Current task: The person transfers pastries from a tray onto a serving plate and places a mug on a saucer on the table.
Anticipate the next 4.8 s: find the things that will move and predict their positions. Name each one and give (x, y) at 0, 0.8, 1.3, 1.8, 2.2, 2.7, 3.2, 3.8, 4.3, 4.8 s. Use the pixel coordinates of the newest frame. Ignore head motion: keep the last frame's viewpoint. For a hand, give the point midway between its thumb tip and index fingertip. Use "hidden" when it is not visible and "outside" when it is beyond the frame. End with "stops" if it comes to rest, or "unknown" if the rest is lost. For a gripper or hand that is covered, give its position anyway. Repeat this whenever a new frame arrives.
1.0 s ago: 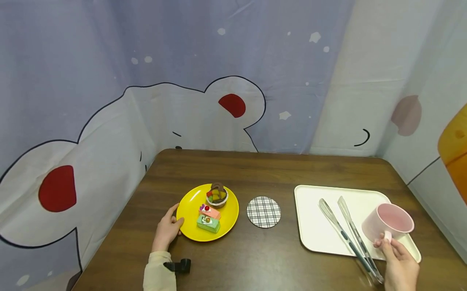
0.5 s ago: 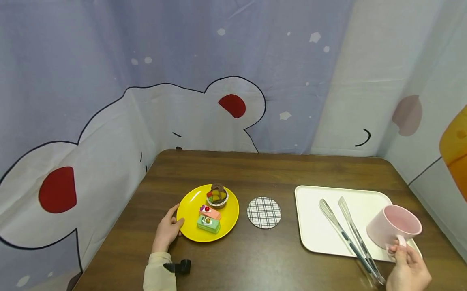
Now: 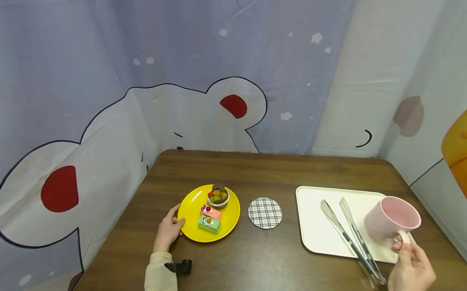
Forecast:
pink mug: (391, 219) (358, 208) (329, 203) (307, 193) (287, 192) (267, 195) (262, 196) (265, 198) stops
right hand: (398, 237) (373, 225) (346, 215) (324, 203) (303, 200) (283, 198) (275, 198) (278, 204) (275, 212) (275, 212)

